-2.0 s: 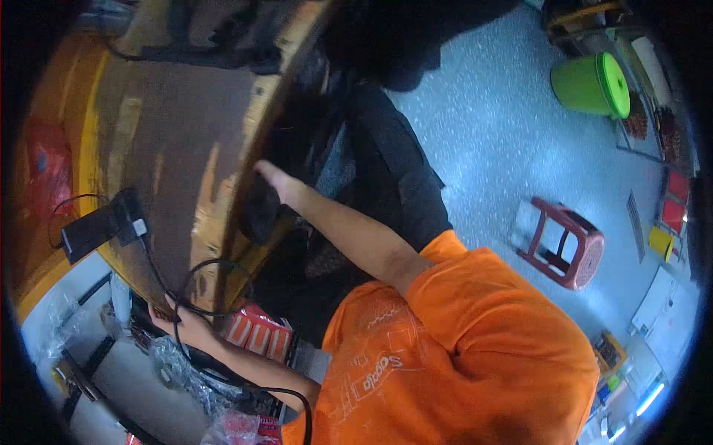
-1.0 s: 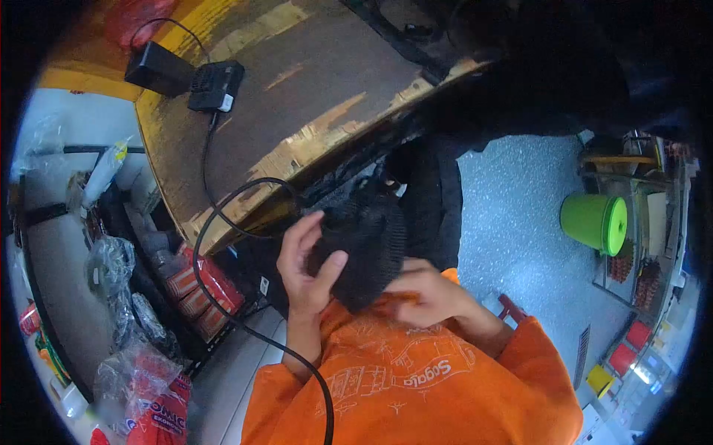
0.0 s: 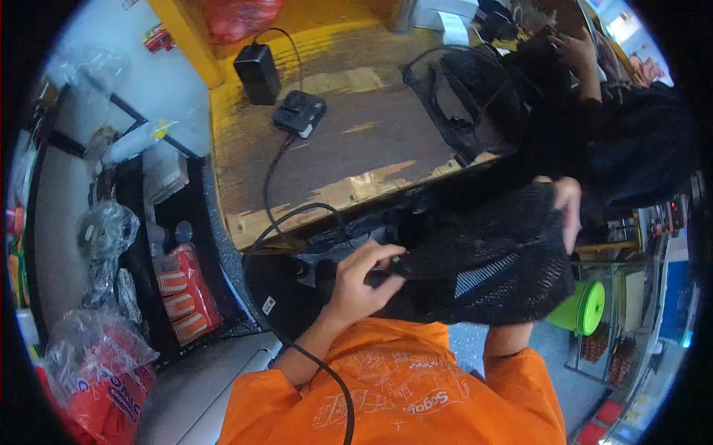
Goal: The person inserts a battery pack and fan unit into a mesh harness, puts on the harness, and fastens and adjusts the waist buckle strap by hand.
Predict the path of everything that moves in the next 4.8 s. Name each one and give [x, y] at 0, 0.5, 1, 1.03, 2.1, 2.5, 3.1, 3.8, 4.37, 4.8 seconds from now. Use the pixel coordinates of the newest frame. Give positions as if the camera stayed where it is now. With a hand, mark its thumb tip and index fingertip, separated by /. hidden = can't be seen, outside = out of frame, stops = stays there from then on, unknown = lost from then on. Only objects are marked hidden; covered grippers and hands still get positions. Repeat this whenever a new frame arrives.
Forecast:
black mesh harness pouch: [496, 258] [522, 131] outside outside [324, 168] [325, 154] [301, 153] [318, 151] [302, 154] [304, 150]
black fan unit: [299, 113] [299, 113] hidden hidden [290, 130] [296, 86] [278, 73] [247, 159] [254, 135] [264, 146]
left hand: [400, 272]/[399, 249] [239, 277]/[237, 261] [267, 44]/[281, 25] [240, 43]/[254, 26] [297, 186]/[276, 186] [294, 175]/[280, 156] [230, 174]/[213, 154] [261, 177]/[225, 126] [250, 162]/[214, 127] [257, 172]/[220, 133]
right hand: [528, 189]/[533, 189] [529, 104]/[531, 95] outside outside [290, 142]/[285, 99] [291, 99]/[303, 66] [267, 84]/[293, 48] [242, 161]/[260, 129] [262, 46]/[275, 21] [278, 71]/[274, 49]

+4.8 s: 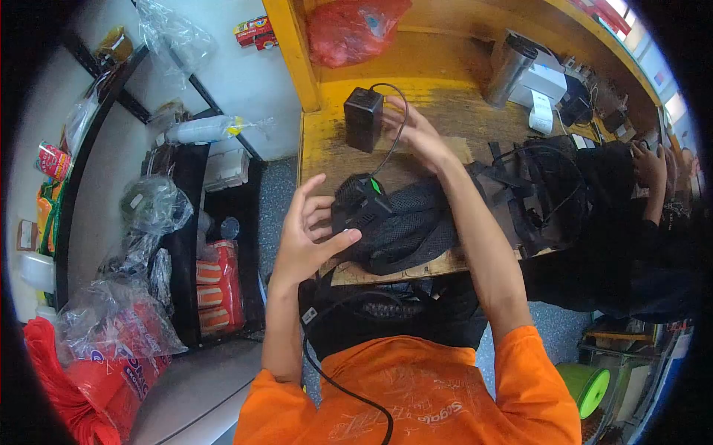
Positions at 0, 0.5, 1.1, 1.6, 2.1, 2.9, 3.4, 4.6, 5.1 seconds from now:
black mesh harness pouch: [407, 226] [435, 220] [440, 239] [435, 250] [424, 241] [430, 239] [426, 232] [410, 224] [415, 220]
black fan unit: [363, 202] [397, 234] [394, 251] stops
dark gray battery pack: [363, 119] [396, 136] [410, 192] [420, 212] [409, 205] [424, 205] [420, 207] [404, 199] [403, 198]
left hand: [359, 235]/[324, 178] [388, 262]/[377, 200] [389, 269]/[384, 211] [365, 231]/[368, 211] [369, 172]/[374, 190] [376, 186]/[365, 207] [377, 173]/[374, 186] [373, 179]/[378, 182] [416, 151]/[414, 139]
right hand: [387, 126]/[384, 98] [392, 152]/[397, 122] [421, 217]/[411, 183] [415, 217]/[410, 196] [420, 229]/[406, 188] [457, 214]/[437, 179] [450, 215]/[420, 190] [426, 203]/[428, 185] [422, 209]/[419, 189]

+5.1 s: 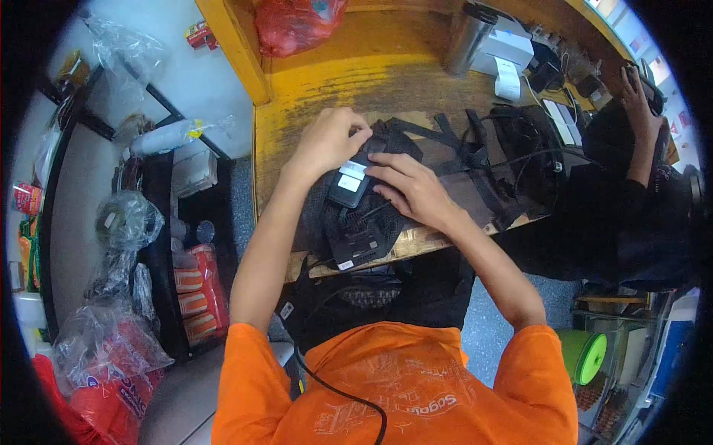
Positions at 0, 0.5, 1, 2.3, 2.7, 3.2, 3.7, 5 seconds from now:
black mesh harness pouch: [373, 204] [375, 196] [368, 187] [383, 181] [384, 179] [382, 181] [377, 187] [383, 188]
dark gray battery pack: [351, 182] [368, 167] [368, 168] [392, 145] stops
left hand: [367, 131]/[364, 118] [372, 153]/[366, 148] [337, 190]/[333, 161] [374, 153]/[372, 149] [372, 153]/[371, 150] [368, 141]/[364, 142] [383, 118]/[389, 111] [370, 132]/[367, 124]
right hand: [378, 191]/[372, 171] [385, 169]/[389, 148] [386, 175]/[386, 159] [391, 100]/[388, 96] [395, 122]/[395, 115] [401, 117]/[398, 112] [413, 143]/[412, 137] [413, 120]/[407, 99]

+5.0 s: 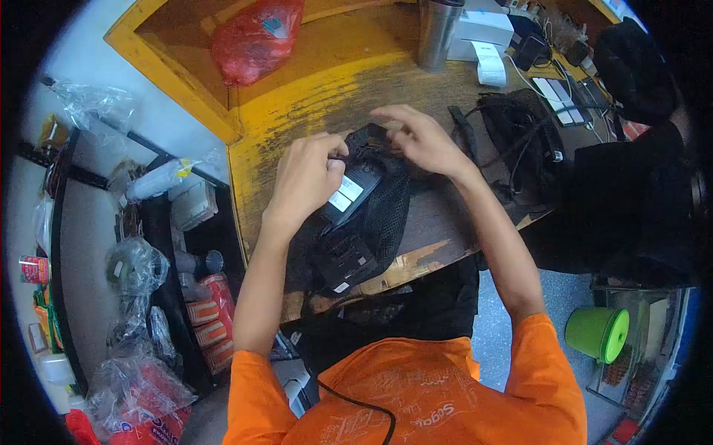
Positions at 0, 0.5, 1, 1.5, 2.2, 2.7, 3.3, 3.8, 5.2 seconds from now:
black mesh harness pouch: [362, 220] [362, 216] [363, 218] [362, 221] [360, 221] [352, 222] [360, 218] [360, 224] [342, 200]
black fan unit: [344, 260] [344, 260] [344, 260] [344, 260] [344, 260] [344, 260] [344, 260] [344, 260] [336, 243]
left hand: [338, 163]/[332, 154] [336, 170]/[331, 165] [352, 161]/[347, 155] [356, 170]/[355, 165] [350, 186]/[346, 182] [357, 163]/[341, 166] [355, 164]/[349, 154] [358, 176]/[357, 168] [294, 248]/[285, 240]
right hand: [385, 137]/[374, 114] [369, 128]/[366, 121] [364, 148]/[359, 140] [372, 142]/[373, 137] [368, 143]/[369, 139] [364, 145]/[365, 137] [377, 156]/[375, 149] [375, 159]/[376, 151] [353, 271]/[353, 213]

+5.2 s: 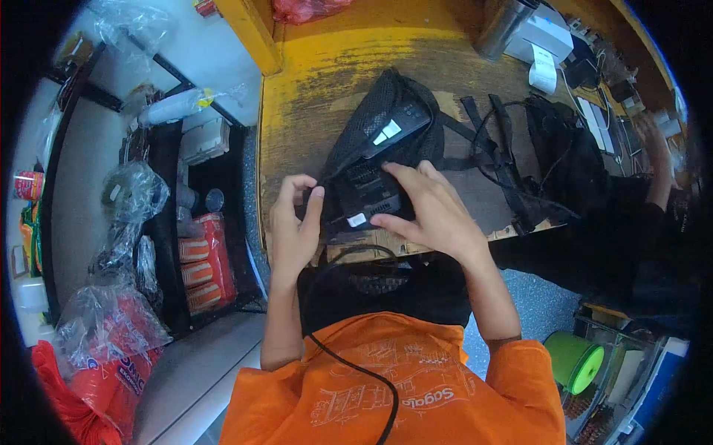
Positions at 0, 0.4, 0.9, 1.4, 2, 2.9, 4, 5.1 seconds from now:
black mesh harness pouch: [384, 150] [385, 155] [394, 163] [405, 163] [406, 163] [405, 177] [398, 179] [397, 181]
left hand: [320, 190]/[311, 179] [312, 196]/[304, 183] [355, 234]/[346, 193] [387, 247]/[391, 234] [407, 223]/[405, 210] [407, 223]/[409, 212] [378, 99]/[386, 90] [374, 101]/[386, 91]
right hand: [380, 227]/[393, 166] [417, 241]/[424, 217] [400, 226]/[406, 207] [404, 240]/[412, 215] [432, 233]/[435, 224] [387, 81]/[389, 71] [385, 82]/[384, 84] [426, 139]/[426, 123]

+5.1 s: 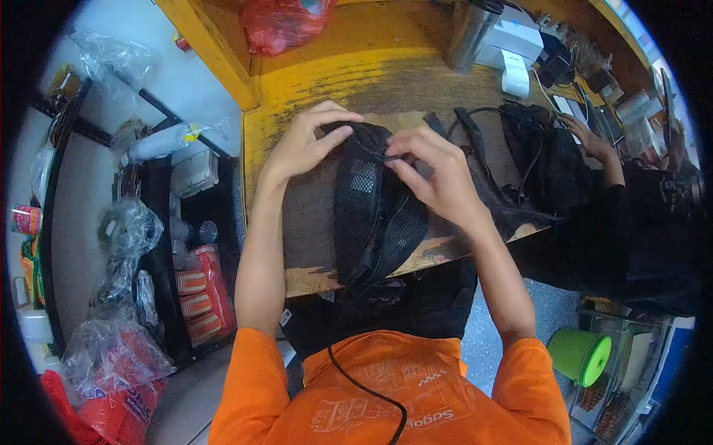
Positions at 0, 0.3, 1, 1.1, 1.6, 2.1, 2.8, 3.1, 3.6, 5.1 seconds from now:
black mesh harness pouch: [377, 206] [377, 201] [371, 188] [374, 188] [373, 186] [366, 188] [379, 191] [379, 213] [315, 302] [242, 403]
left hand: [346, 132]/[357, 121] [330, 123]/[335, 114] [327, 111]/[320, 107] [357, 148]/[330, 155] [362, 184]/[341, 200] [307, 314]/[301, 317] [253, 379]/[288, 371] [128, 410]/[134, 408] [105, 440]/[98, 428] [218, 400]/[207, 391]
right hand: [396, 165]/[393, 150] [386, 185]/[385, 173] [375, 269]/[369, 259] [377, 263]/[372, 251] [355, 295]/[345, 281] [449, 254]/[444, 244] [330, 116]/[343, 104] [355, 113]/[372, 108] [302, 210]/[314, 205] [202, 426]/[176, 407]

